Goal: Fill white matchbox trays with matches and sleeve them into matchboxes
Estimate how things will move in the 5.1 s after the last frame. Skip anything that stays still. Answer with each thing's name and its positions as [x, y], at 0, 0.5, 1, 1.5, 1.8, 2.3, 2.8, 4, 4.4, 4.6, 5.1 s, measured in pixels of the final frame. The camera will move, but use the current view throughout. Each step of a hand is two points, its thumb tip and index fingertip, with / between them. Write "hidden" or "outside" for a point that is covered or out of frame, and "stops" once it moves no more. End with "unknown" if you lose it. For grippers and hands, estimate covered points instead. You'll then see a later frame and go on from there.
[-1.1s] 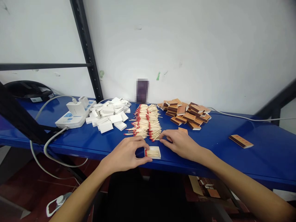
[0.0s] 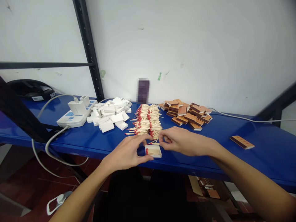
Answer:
left hand: [152, 158]/[153, 140] [153, 158]/[151, 148] [152, 165]/[150, 152] [152, 163]/[149, 152] [152, 164]/[148, 152] [151, 161]/[147, 151] [151, 159]/[148, 147] [153, 159]/[149, 148] [152, 157]/[150, 145] [153, 159]/[150, 146] [153, 158]/[146, 147]
right hand: [161, 143]/[165, 147] [158, 148]/[162, 152] [159, 142]/[157, 146] [157, 143]/[159, 147] [153, 143]/[154, 145] [156, 146]/[159, 148] [154, 148]/[158, 152] [162, 141]/[166, 145] [155, 146]/[157, 150] [162, 144]/[163, 146] [154, 149]/[157, 152]

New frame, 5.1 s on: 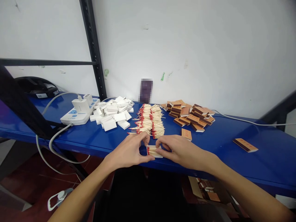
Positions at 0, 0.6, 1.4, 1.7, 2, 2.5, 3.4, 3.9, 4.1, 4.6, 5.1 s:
white matchbox tray: [154, 152] [155, 151] [155, 151] [155, 151] [155, 151] [154, 150] [133, 149] [132, 149] [133, 149] [136, 148] [145, 150]
left hand: [156, 158]/[148, 146] [154, 158]/[147, 148] [153, 157]/[147, 148] [153, 158]/[147, 148] [153, 157]/[147, 148] [154, 156]/[152, 144] [132, 154]/[125, 146] [131, 154]/[123, 145] [131, 153]/[122, 147] [135, 153]/[125, 147] [145, 156]/[139, 147]
right hand: [156, 149]/[160, 151] [161, 137]/[160, 136] [161, 140]/[163, 142] [163, 140]/[165, 143] [163, 141]/[164, 141] [156, 144]/[156, 146] [133, 130]/[134, 131] [129, 135]/[129, 134] [132, 132]/[133, 131] [137, 148]/[138, 149] [169, 139]/[168, 139]

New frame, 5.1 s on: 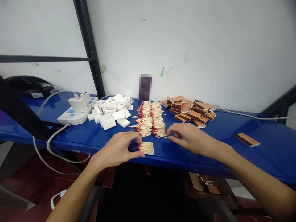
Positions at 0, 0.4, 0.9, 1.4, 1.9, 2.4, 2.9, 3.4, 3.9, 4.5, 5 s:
white matchbox tray: [146, 148] [160, 150] [159, 149] [157, 147] [158, 147] [158, 147] [158, 146] [157, 147] hidden hidden hidden
brown matchbox sleeve: [188, 129] [188, 129] [188, 129] [188, 129] [188, 129] [188, 129] [187, 137] [174, 148] [161, 147] [247, 132] [234, 124]
left hand: [145, 155]/[139, 146] [159, 157]/[155, 146] [158, 157]/[155, 142] [158, 155]/[154, 145] [157, 153]/[151, 149] [157, 153]/[152, 147] [157, 152]/[155, 140] [156, 153]/[155, 140] [157, 159]/[153, 141] [153, 148]/[152, 140] [149, 142]/[147, 139]
right hand: [170, 136]/[169, 137] [164, 135]/[161, 136] [166, 138]/[167, 139] [159, 144]/[163, 146] [167, 156]/[155, 151] [172, 151]/[162, 142] [187, 144]/[181, 141] [177, 154]/[174, 151] [158, 155]/[154, 150] [242, 131]/[237, 127] [228, 126]/[224, 121]

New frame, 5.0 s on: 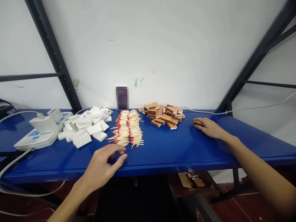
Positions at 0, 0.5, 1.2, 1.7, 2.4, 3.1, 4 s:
white matchbox tray: [100, 136] [101, 135] [93, 132] [131, 161] [134, 163] [132, 158] [132, 160]
left hand: [124, 154]/[124, 151] [101, 140]/[98, 138] [96, 131]/[95, 134] [126, 164]/[127, 170] [124, 162]/[126, 168] [129, 166]/[127, 156] [130, 166]/[127, 157]
right hand: [196, 125]/[193, 121] [185, 121]/[182, 117] [152, 145]/[149, 144] [141, 144]/[139, 143] [144, 139]/[145, 139] [140, 147]/[137, 148] [138, 145]/[137, 147]

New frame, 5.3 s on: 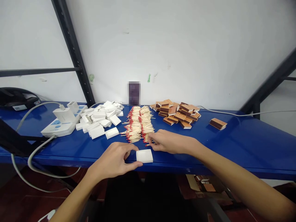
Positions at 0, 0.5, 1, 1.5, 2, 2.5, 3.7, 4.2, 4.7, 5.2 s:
right hand: [152, 146]/[154, 147] [149, 151]/[150, 151] [151, 142]/[151, 147] [154, 141]/[151, 142] [152, 144]/[154, 146] [150, 143]/[154, 145] [149, 142]/[152, 145] [154, 144]/[157, 147] [150, 144]/[152, 146] [154, 145]/[155, 146]

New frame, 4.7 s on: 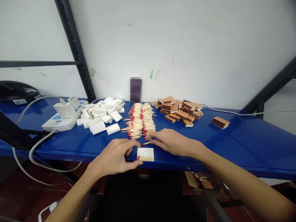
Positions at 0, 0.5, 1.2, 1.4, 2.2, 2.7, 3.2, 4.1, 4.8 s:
left hand: [140, 161]/[139, 149] [142, 157]/[138, 148] [141, 155]/[137, 147] [141, 158]/[138, 148] stops
right hand: [151, 141]/[153, 143] [155, 142]/[156, 143] [154, 139]/[153, 138] [154, 138]/[152, 138] [153, 141]/[152, 143] [153, 142]/[153, 144] [153, 142]/[156, 144] [154, 141]/[155, 143] [150, 149]/[150, 150]

